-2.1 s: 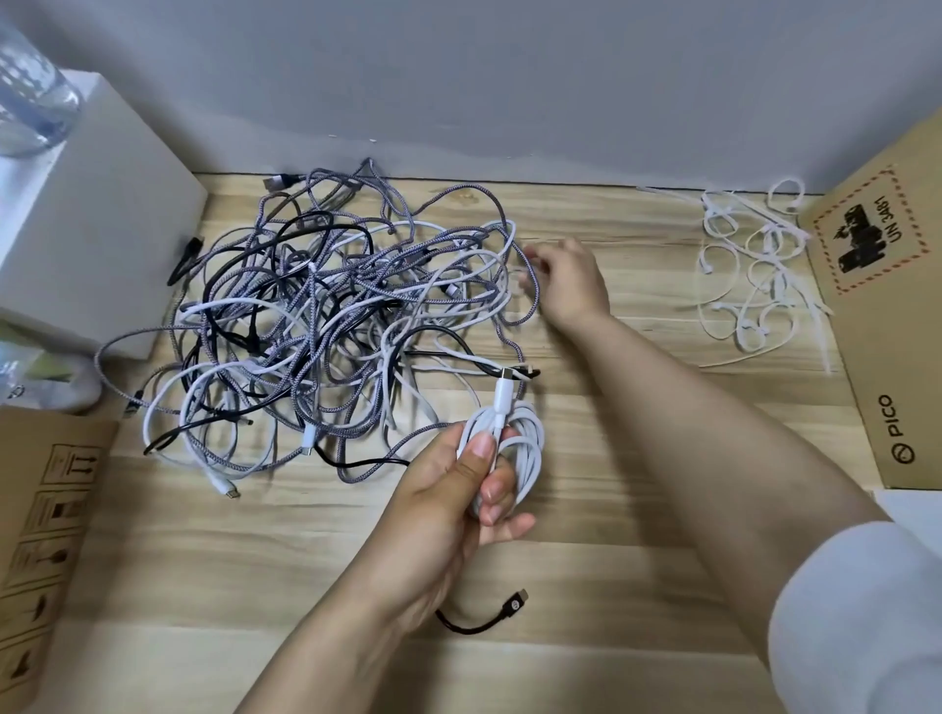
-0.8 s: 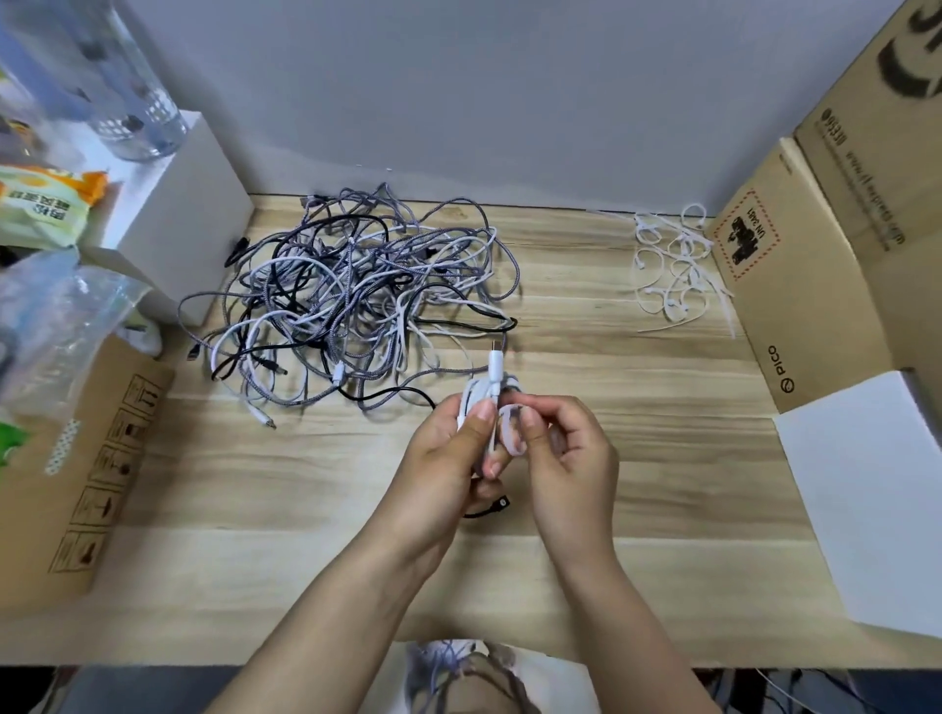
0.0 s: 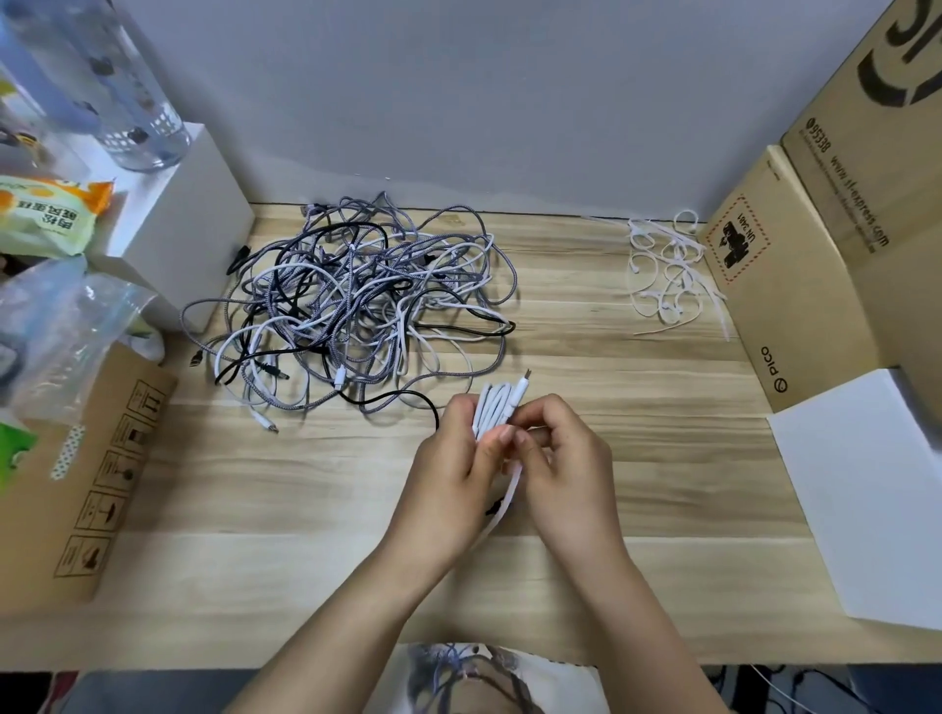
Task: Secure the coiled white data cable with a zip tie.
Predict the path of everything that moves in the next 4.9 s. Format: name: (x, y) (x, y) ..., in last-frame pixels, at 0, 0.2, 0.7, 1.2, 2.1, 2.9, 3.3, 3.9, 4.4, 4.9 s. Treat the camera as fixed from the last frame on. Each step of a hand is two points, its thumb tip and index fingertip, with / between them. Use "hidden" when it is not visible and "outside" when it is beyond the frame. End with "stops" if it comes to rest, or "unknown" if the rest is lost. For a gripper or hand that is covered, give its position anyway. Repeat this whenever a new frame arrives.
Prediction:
coiled white data cable: (496, 412) (479, 409) (456, 389) (489, 394) (485, 391) (502, 399) (495, 409) (493, 412) (476, 403) (483, 396)
white zip tie: (509, 489) (498, 437) (533, 417) (505, 438) (531, 443) (505, 447) (510, 440) (572, 579) (503, 466) (468, 429)
left hand: (503, 419)/(500, 416) (496, 411)/(489, 411) (461, 383)/(483, 388) (497, 405)/(506, 397) (482, 389)/(506, 387) (507, 414)/(521, 392) (499, 423)/(512, 416) (501, 431)/(499, 430) (491, 410)/(472, 438) (493, 415)/(490, 425)
right hand: (518, 431)/(506, 431) (503, 428)/(495, 424) (520, 410)/(536, 450) (494, 438)/(526, 481) (527, 437)/(544, 475) (498, 440)/(498, 472) (508, 446)/(499, 474) (503, 456)/(497, 480) (478, 460)/(485, 444) (485, 458)/(476, 499)

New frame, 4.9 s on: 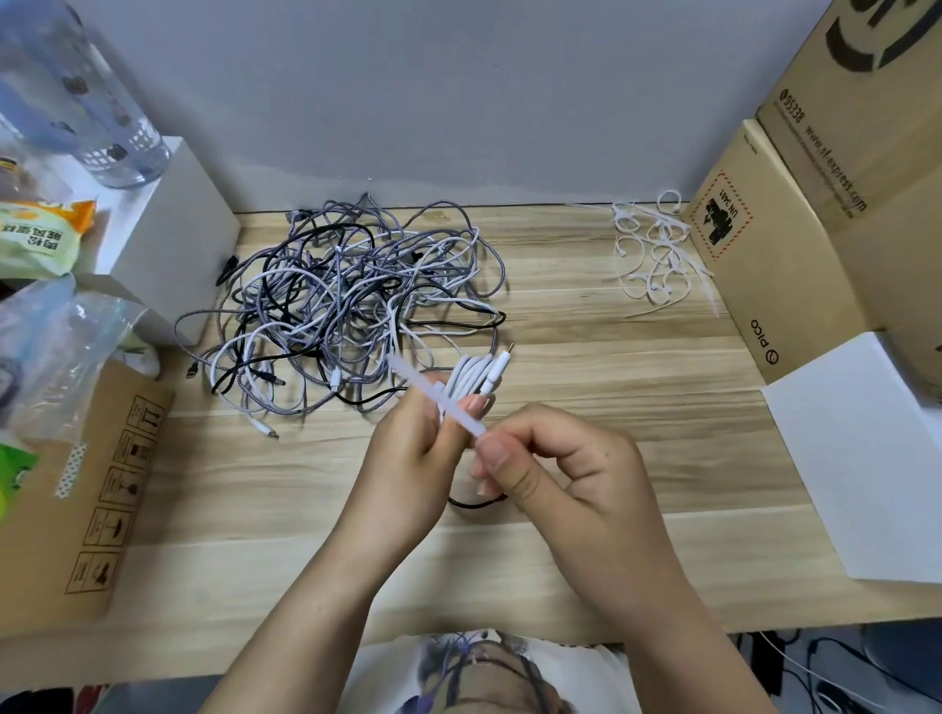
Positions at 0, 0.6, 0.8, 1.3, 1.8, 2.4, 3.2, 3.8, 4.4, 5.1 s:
coiled white data cable: (473, 383) (480, 386) (480, 386) (482, 393) (497, 430) (479, 436) (469, 421) (464, 433) (473, 439) (454, 424)
white zip tie: (455, 411) (481, 416) (482, 421) (470, 414) (483, 431) (490, 417) (468, 428) (469, 431) (467, 476) (473, 411)
left hand: (483, 401)/(481, 411) (491, 400)/(490, 407) (489, 401)/(484, 416) (493, 409)/(487, 423) (503, 444)/(493, 451) (491, 438)/(510, 463) (466, 420)/(480, 439) (505, 435)/(490, 444) (486, 430)/(474, 465) (487, 434)/(492, 418)
right hand: (473, 438)/(466, 478) (499, 440)/(502, 489) (501, 446)/(512, 500) (476, 431)/(484, 488) (465, 413)/(490, 395) (497, 407)/(498, 431) (463, 441)/(465, 470) (461, 458)/(440, 466) (446, 482)/(481, 504) (516, 457)/(467, 454)

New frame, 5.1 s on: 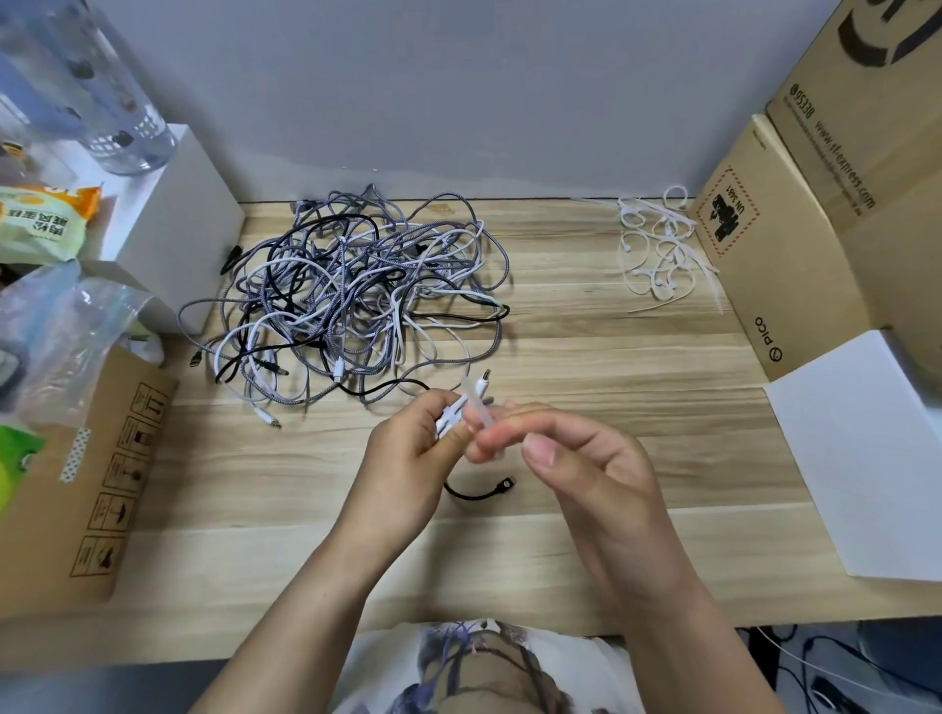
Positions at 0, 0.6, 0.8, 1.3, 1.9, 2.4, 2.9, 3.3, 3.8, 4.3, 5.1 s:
coiled white data cable: (458, 414) (488, 440) (500, 441) (506, 441) (508, 443) (492, 438) (496, 457) (500, 436) (500, 451) (510, 451) (502, 433)
white zip tie: (477, 400) (494, 436) (504, 440) (506, 440) (510, 441) (535, 499) (492, 412) (534, 403) (517, 455) (521, 458) (509, 442)
left hand: (491, 424)/(495, 409) (516, 453)/(503, 457) (525, 454)/(500, 460) (538, 450)/(500, 460) (526, 455)/(494, 466) (518, 454)/(495, 457) (533, 457)/(517, 451) (539, 438)/(515, 424) (550, 468)/(523, 452) (488, 455)/(525, 449) (518, 460)/(527, 438)
right hand: (520, 445)/(471, 442) (498, 423)/(504, 419) (511, 440)/(521, 409) (512, 432)/(522, 398) (503, 446)/(509, 407) (520, 427)/(536, 394) (505, 409)/(500, 454) (540, 411)/(539, 428) (527, 457)/(531, 471) (535, 446)/(529, 467) (507, 436)/(496, 420)

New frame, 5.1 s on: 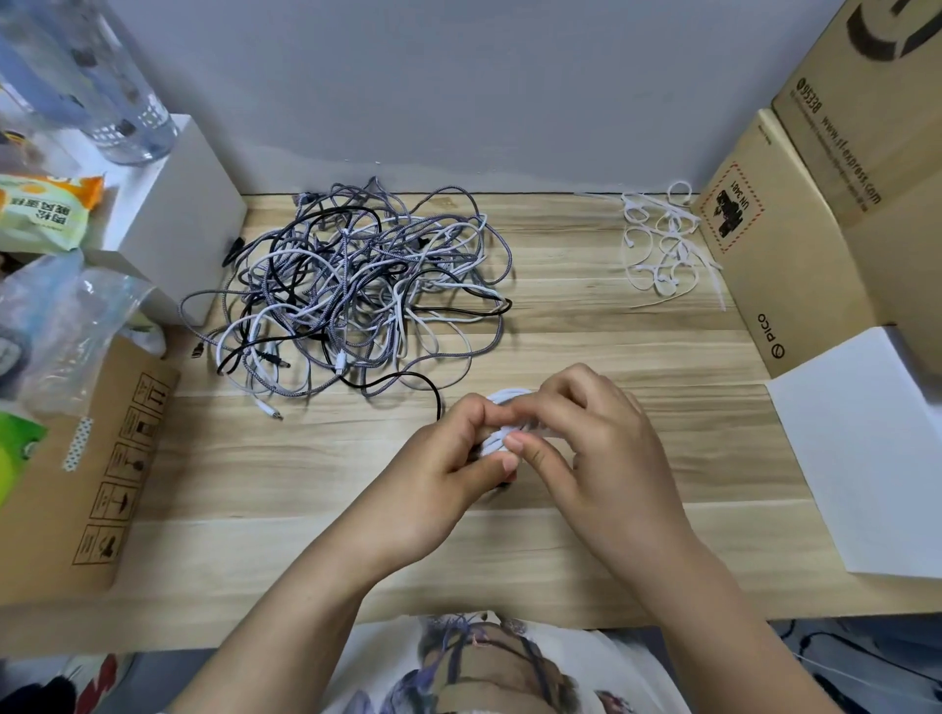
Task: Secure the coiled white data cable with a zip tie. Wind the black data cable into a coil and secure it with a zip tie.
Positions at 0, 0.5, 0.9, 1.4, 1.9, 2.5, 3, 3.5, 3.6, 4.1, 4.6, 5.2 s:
coiled white data cable: (505, 424) (492, 434) (496, 451) (435, 437) (372, 423) (468, 427) (694, 418) (697, 426) stops
white zip tie: (512, 433) (524, 438) (504, 448) hidden hidden (465, 399) (679, 401) (677, 407) stops
black data cable: (439, 403) (439, 403) (439, 403) (439, 403) (439, 403) (439, 403) (439, 403) (439, 403) (439, 403) (447, 427) (501, 381) (466, 387)
left hand: (520, 452)/(530, 430) (510, 464)/(501, 433) (514, 475)/(502, 454) (473, 494)/(476, 480) (362, 453)/(367, 456) (460, 402)/(472, 393) (656, 364)/(693, 394) (570, 403)/(588, 399) (496, 405)/(514, 396) (463, 448)/(449, 435) (360, 356)/(346, 352) (436, 348)/(458, 354)
right hand: (509, 427)/(498, 411) (495, 439)/(502, 424) (497, 455)/(487, 445) (421, 454)/(424, 463) (316, 400)/(322, 383) (471, 422)/(482, 390) (688, 396)/(693, 378) (627, 382)/(616, 365) (554, 404)/(539, 394) (463, 455)/(459, 438) (615, 366)/(631, 398) (443, 385)/(487, 390)

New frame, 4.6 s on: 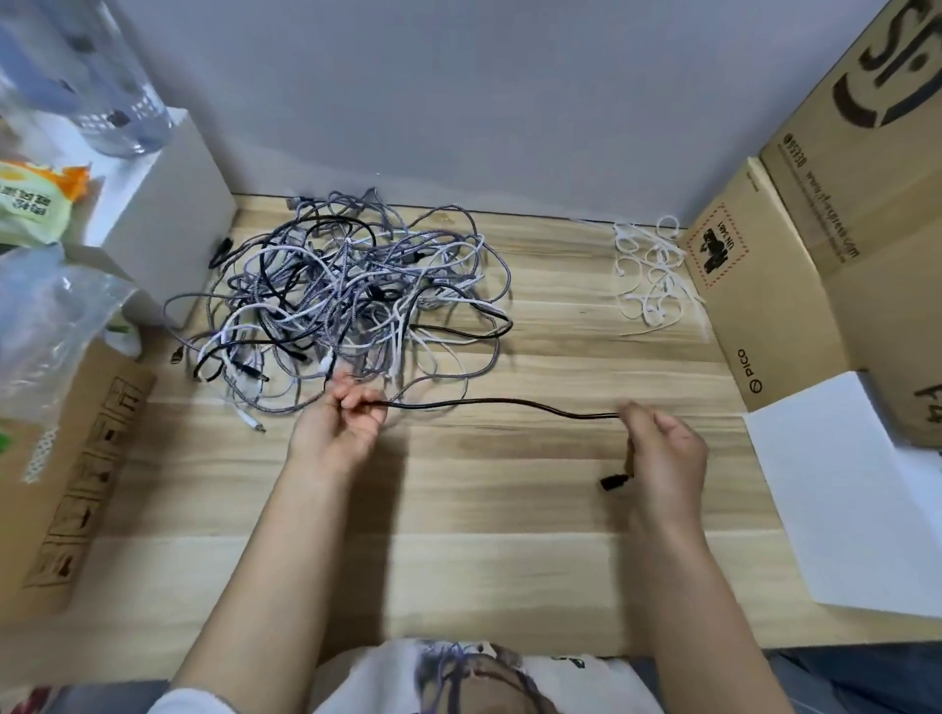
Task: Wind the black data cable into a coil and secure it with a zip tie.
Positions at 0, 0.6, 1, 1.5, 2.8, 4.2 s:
black data cable: (493, 400) (460, 407) (484, 386) (459, 430) (500, 475) (473, 470)
left hand: (358, 372)/(344, 368) (442, 372)/(465, 379) (346, 310)/(356, 320) (452, 337)/(491, 356) (454, 400)/(459, 428) (507, 469)/(529, 457)
right hand: (617, 398)/(632, 431) (448, 410)/(493, 417) (531, 403)/(568, 453) (437, 370)/(448, 405) (505, 514)/(528, 512) (438, 520)/(452, 476)

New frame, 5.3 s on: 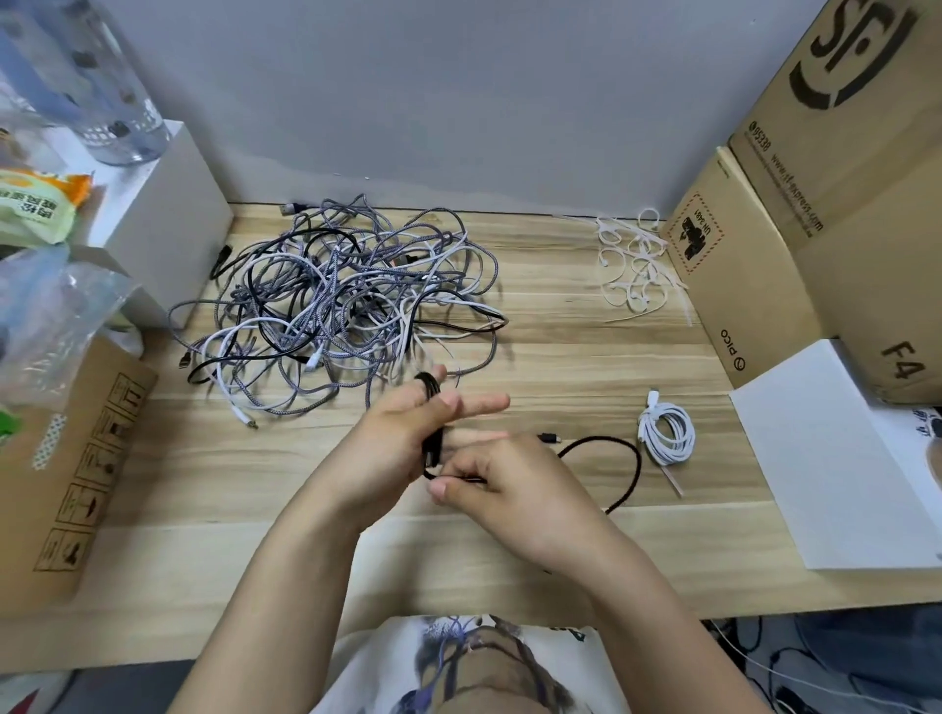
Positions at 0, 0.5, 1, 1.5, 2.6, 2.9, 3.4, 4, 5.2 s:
black data cable: (433, 437) (440, 468) (443, 413) (424, 420) (441, 364) (457, 297) (431, 248) (448, 245) (516, 62)
left hand: (460, 395)/(464, 367) (486, 413)/(503, 482) (417, 334)/(458, 333) (454, 394)/(481, 378) (443, 308)/(487, 285) (480, 270)/(509, 324) (463, 160)/(454, 238) (433, 169)/(466, 149) outside/(500, 73)
right hand: (422, 480)/(436, 496) (457, 415)/(506, 449) (440, 427)/(463, 480) (435, 457)/(438, 464) (431, 419)/(445, 439) (438, 347)/(460, 326) (463, 217)/(479, 225) (456, 304)/(472, 303) outside/(478, 65)

